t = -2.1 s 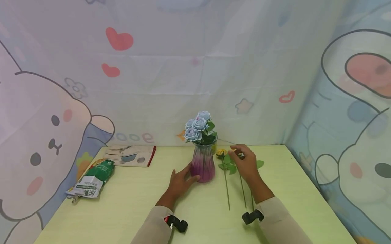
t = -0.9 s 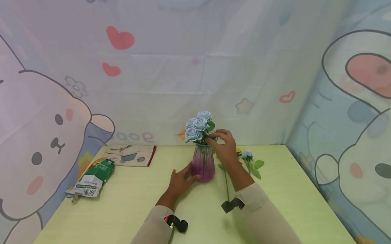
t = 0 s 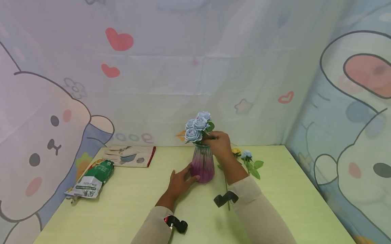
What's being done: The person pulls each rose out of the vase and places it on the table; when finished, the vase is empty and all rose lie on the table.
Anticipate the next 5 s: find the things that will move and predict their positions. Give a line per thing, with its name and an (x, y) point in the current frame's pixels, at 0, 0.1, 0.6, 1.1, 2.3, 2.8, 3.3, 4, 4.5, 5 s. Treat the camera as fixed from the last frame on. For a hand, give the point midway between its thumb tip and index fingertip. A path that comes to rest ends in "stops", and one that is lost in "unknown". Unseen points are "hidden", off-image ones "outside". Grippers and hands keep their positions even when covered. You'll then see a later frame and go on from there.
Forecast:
light blue rose: (200, 124) (202, 122) (217, 116) (239, 113) (256, 118) (256, 118) (264, 118) (277, 125) (279, 130) (270, 128)
right hand: (200, 138) (202, 137) (209, 132) (222, 127) (222, 131) (221, 131) (228, 128) (242, 127) (248, 130) (247, 141)

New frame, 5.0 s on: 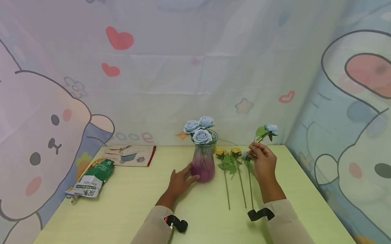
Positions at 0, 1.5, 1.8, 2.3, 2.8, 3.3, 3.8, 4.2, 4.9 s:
light blue rose: (271, 130) (267, 147) (264, 150) (268, 157) (264, 157) stops
right hand: (248, 143) (259, 163) (258, 165) (256, 169) (256, 170) (255, 170) (256, 168) (253, 162) (232, 151)

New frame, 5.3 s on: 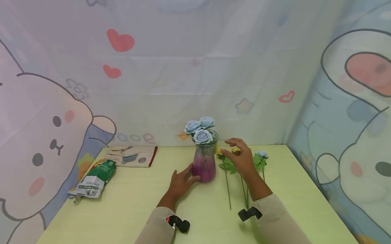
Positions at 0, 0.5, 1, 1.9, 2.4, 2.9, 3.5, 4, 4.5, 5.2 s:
light blue rose: (203, 137) (203, 137) (203, 137) (216, 125) (234, 120) (241, 117) (246, 110) (254, 111) (268, 117) (266, 130)
right hand: (220, 144) (208, 142) (202, 142) (213, 128) (226, 120) (219, 128) (218, 130) (223, 127) (234, 127) (238, 132)

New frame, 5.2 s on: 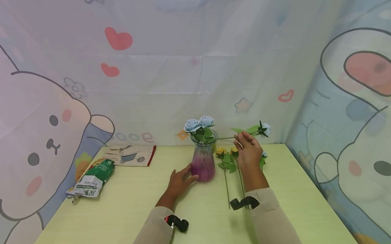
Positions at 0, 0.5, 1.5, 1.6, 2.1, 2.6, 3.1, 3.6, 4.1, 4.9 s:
light blue rose: (265, 129) (263, 127) (270, 143) (271, 145) (278, 147) (271, 152) stops
right hand: (237, 132) (243, 141) (261, 162) (262, 162) (268, 164) (266, 168) (265, 171) (264, 170) (262, 162) (228, 147)

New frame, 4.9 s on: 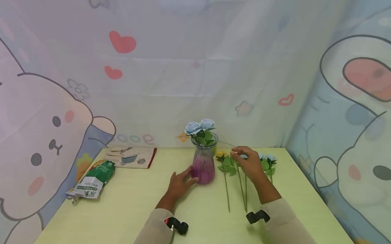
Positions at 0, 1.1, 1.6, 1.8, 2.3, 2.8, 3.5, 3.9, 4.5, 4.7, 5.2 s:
light blue rose: (207, 124) (207, 124) (207, 124) (209, 123) (222, 111) (228, 104) (243, 100) (241, 101) (251, 93) (263, 96) (274, 112)
right hand: (228, 149) (206, 134) (204, 134) (206, 132) (215, 118) (213, 124) (224, 121) (216, 125) (224, 118) (231, 116) (239, 123)

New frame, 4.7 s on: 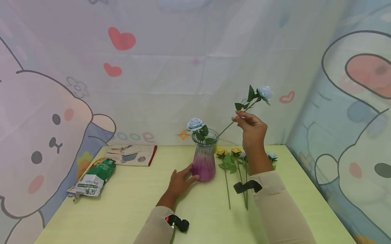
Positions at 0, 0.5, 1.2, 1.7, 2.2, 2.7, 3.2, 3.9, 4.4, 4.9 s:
light blue rose: (265, 94) (276, 110) (293, 127) (284, 130) (287, 145) (288, 153) (283, 158) stops
right hand: (232, 114) (240, 121) (258, 129) (262, 142) (273, 163) (280, 169) (279, 172) (255, 160) (232, 160) (217, 159)

